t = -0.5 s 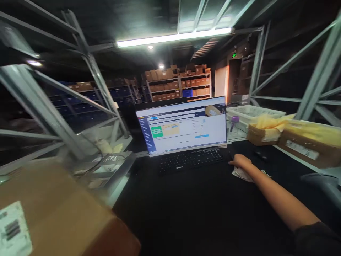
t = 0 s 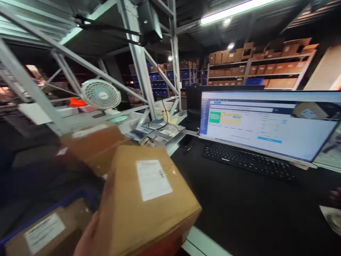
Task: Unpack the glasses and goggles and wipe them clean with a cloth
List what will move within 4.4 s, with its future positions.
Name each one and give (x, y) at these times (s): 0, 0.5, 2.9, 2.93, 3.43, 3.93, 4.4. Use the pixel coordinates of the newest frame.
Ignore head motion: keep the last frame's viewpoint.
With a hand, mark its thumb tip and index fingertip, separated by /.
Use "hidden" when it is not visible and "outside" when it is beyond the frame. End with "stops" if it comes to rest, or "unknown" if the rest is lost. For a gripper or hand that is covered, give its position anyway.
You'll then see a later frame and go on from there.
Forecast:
taped brown cardboard box: hidden (173, 192) hidden hidden (188, 188) (184, 181) (181, 185)
black utility knife: hidden hidden hidden hidden (242, 155) (210, 137) (154, 149)

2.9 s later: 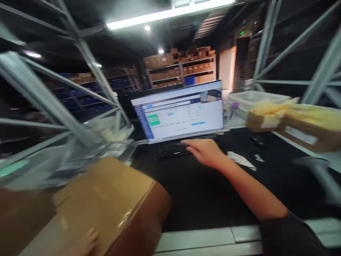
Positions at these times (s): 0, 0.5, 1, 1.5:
taped brown cardboard box: hidden (127, 208) (118, 204) (112, 212)
black utility knife: hidden (177, 146) (145, 143) (71, 189)
right hand: (188, 149)/(182, 143) (176, 154)/(178, 149) (144, 151)/(149, 149) (83, 182)/(79, 189)

